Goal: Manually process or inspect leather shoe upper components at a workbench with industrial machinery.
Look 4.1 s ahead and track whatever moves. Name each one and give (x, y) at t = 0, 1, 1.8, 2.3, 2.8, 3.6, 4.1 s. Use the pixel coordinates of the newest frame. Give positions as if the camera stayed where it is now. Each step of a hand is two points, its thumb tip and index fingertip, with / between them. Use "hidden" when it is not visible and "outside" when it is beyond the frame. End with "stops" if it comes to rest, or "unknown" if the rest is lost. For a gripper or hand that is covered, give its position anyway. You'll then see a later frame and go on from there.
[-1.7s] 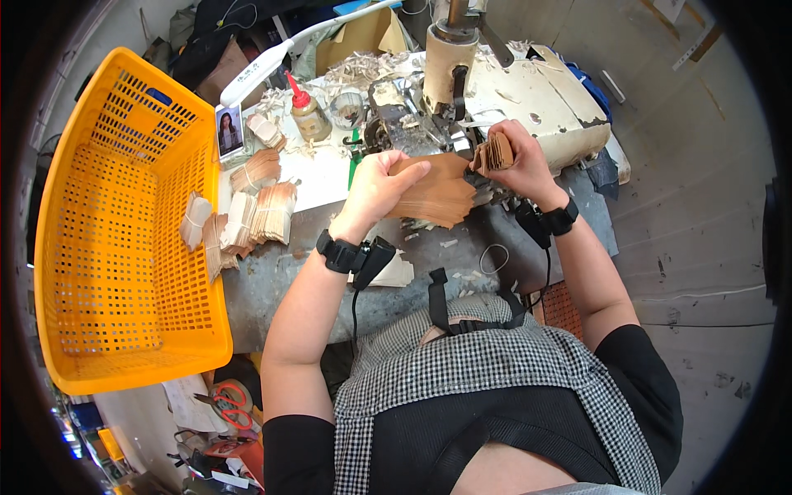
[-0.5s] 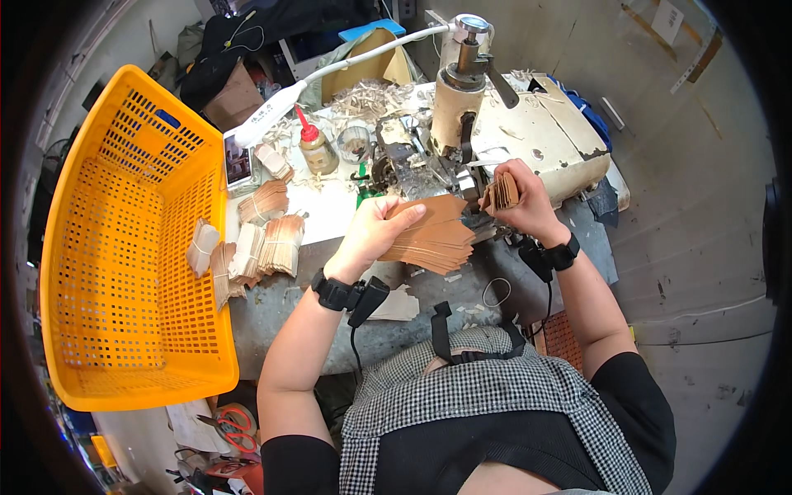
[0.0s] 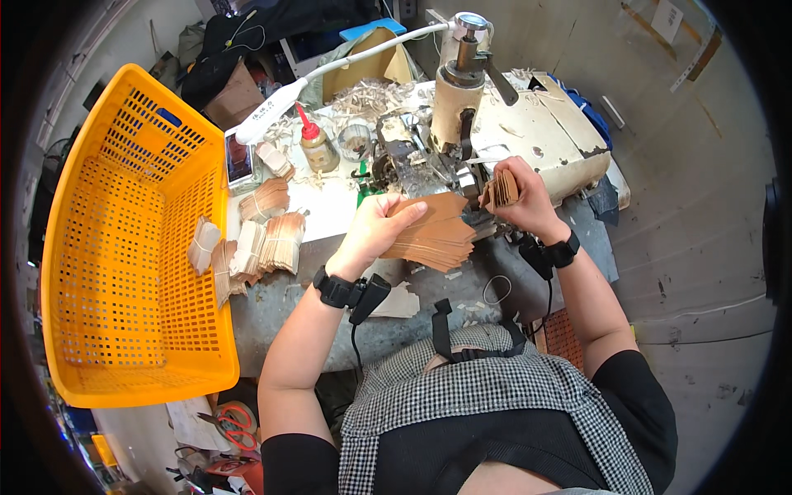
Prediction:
stack of brown leather pieces: (501, 191) (501, 190) (501, 189) (502, 189) (502, 190) (509, 186) (519, 179)

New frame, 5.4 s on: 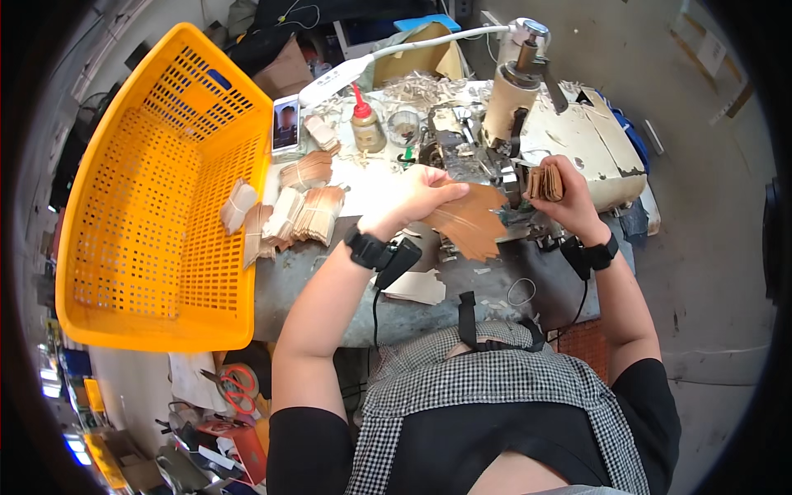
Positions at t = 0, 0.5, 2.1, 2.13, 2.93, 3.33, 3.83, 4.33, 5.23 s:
fanned brown leather pieces: (469, 218) (467, 221) (459, 214) (459, 212) (463, 205) (477, 211) (462, 212) (478, 208) (481, 193)
stack of brown leather pieces: (544, 183) (543, 185) (546, 185) (546, 185) (532, 194) (533, 195) (542, 189) stops
left hand: (472, 190)/(458, 198) (464, 193)/(453, 201) (459, 186)/(448, 201) (460, 185)/(449, 200) (458, 176)/(449, 181) (470, 188)/(460, 187) (453, 184)/(448, 191) (471, 191)/(465, 188) (470, 183)/(462, 180)

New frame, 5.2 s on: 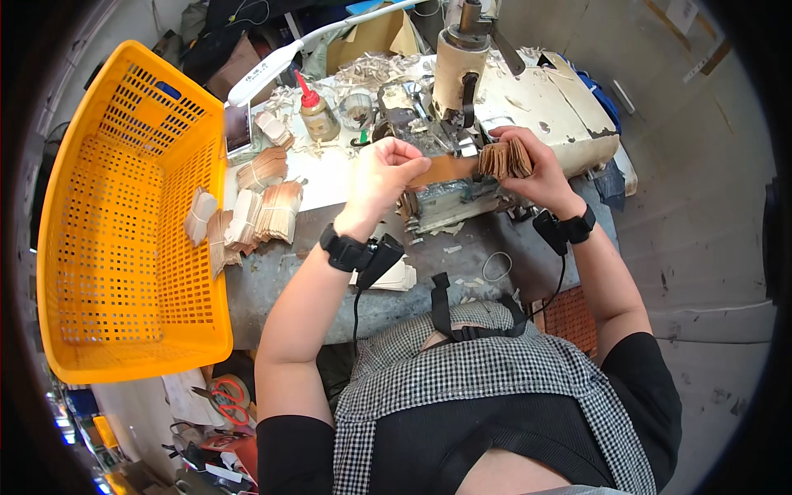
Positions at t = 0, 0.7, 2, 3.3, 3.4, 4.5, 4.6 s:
stack of brown leather pieces: (505, 160) (564, 177) (515, 251) (512, 271) (513, 269) (529, 308) (529, 302)
left hand: (427, 160)/(418, 158) (380, 215)/(376, 211) (380, 322)/(380, 321) (417, 342)/(418, 329) (405, 332)/(406, 320) (358, 131)/(363, 121) (361, 129)/(359, 122)
right hand: (504, 179)/(502, 142) (580, 172)/(531, 137) (510, 254)/(486, 238) (505, 286)/(486, 269) (506, 285)/(487, 268) (514, 313)/(512, 290) (512, 307)/(511, 283)

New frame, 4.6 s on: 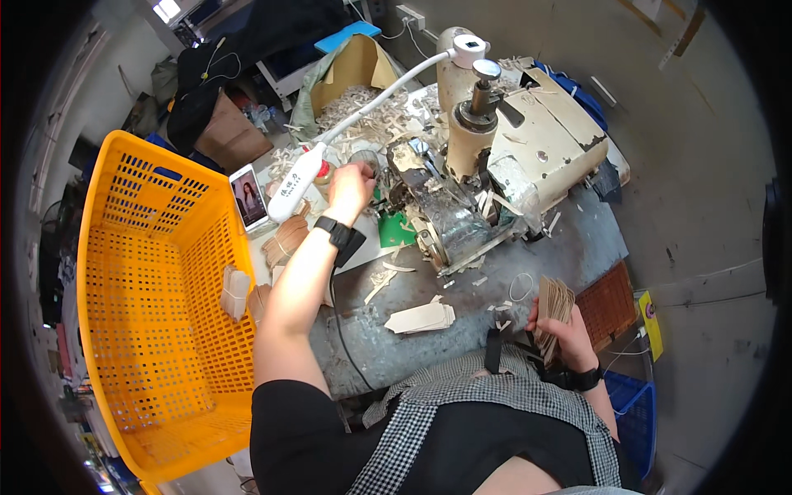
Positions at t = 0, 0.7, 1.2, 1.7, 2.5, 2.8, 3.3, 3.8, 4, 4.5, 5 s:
stack of brown leather pieces: (553, 316) (561, 266) (568, 263) (556, 266) (551, 257) (509, 260) (455, 259) (450, 259) (437, 264) (386, 237) (387, 278)
left hand: (371, 183)/(368, 177) (537, 310)/(552, 263) (553, 285)/(563, 254) (540, 283)/(553, 251) (558, 258)/(551, 241) (506, 254)/(500, 249) (443, 240)/(443, 244) (440, 240)/(437, 246) (425, 245)/(426, 251) (363, 223)/(367, 227) (367, 266)/(368, 265)
right hand: (540, 323)/(535, 302) (556, 251)/(549, 253) (569, 250)/(562, 250) (558, 276)/(571, 241) (563, 238)/(555, 237) (521, 241)/(514, 235) (524, 211)/(526, 203) (493, 207)/(486, 198) (498, 198)/(497, 195) (505, 215)/(505, 204) (509, 382)/(480, 370)

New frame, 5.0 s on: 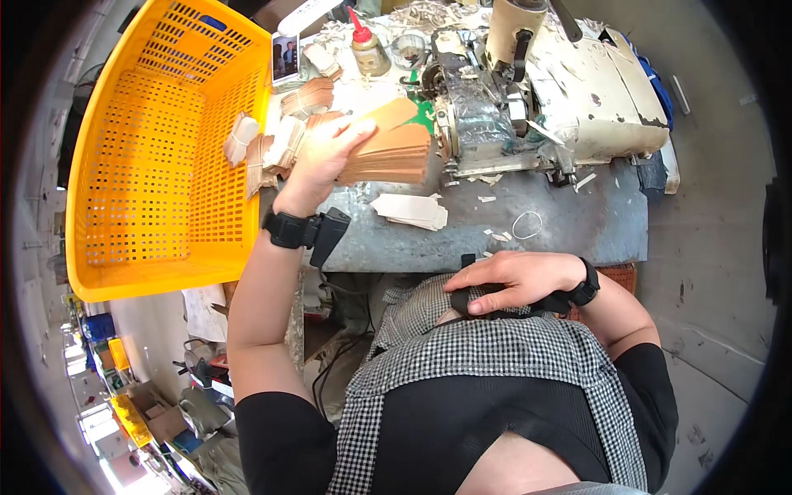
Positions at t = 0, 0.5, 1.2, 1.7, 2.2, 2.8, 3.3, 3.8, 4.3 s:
stack of brown leather pieces: (389, 146) (428, 162) (390, 216) (379, 227) (389, 224) (401, 221) (398, 224) (401, 227) (404, 227)
left hand: (370, 124)/(375, 127) (414, 139)/(417, 138) (366, 195)/(376, 202) (355, 207)/(364, 212) (365, 199)/(373, 208) (382, 203)/(390, 208) (378, 208)/(386, 211) (382, 210)/(390, 212) (386, 210)/(394, 213)
right hand: (473, 313)/(449, 288) (518, 213)/(524, 182) (531, 91)/(534, 75) (525, 72)/(522, 61) (504, 82)/(504, 74) (546, 136)/(549, 123) (538, 120)/(544, 95) (557, 96)/(561, 85) (559, 96)/(561, 85)

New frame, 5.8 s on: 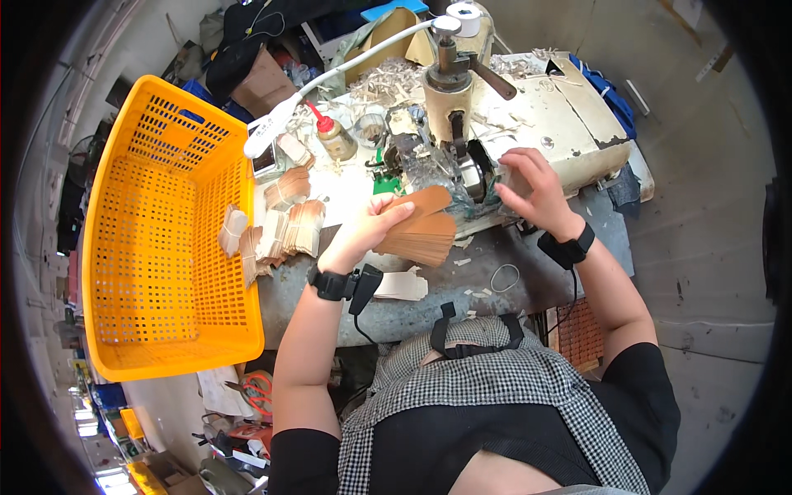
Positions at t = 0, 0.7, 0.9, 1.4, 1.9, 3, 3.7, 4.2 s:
stack of brown leather pieces: (418, 229) (438, 218) stops
small bunch of brown leather pieces: hidden (471, 184) (494, 187) (488, 183) (488, 179) (493, 188) stops
left hand: (409, 207)/(415, 208) (434, 193)/(429, 201) stops
right hand: (503, 186)/(506, 161) (488, 197)/(481, 162) (496, 181)/(489, 160) (495, 186)/(493, 167) (503, 185)/(494, 165) (500, 191)/(493, 168) stops

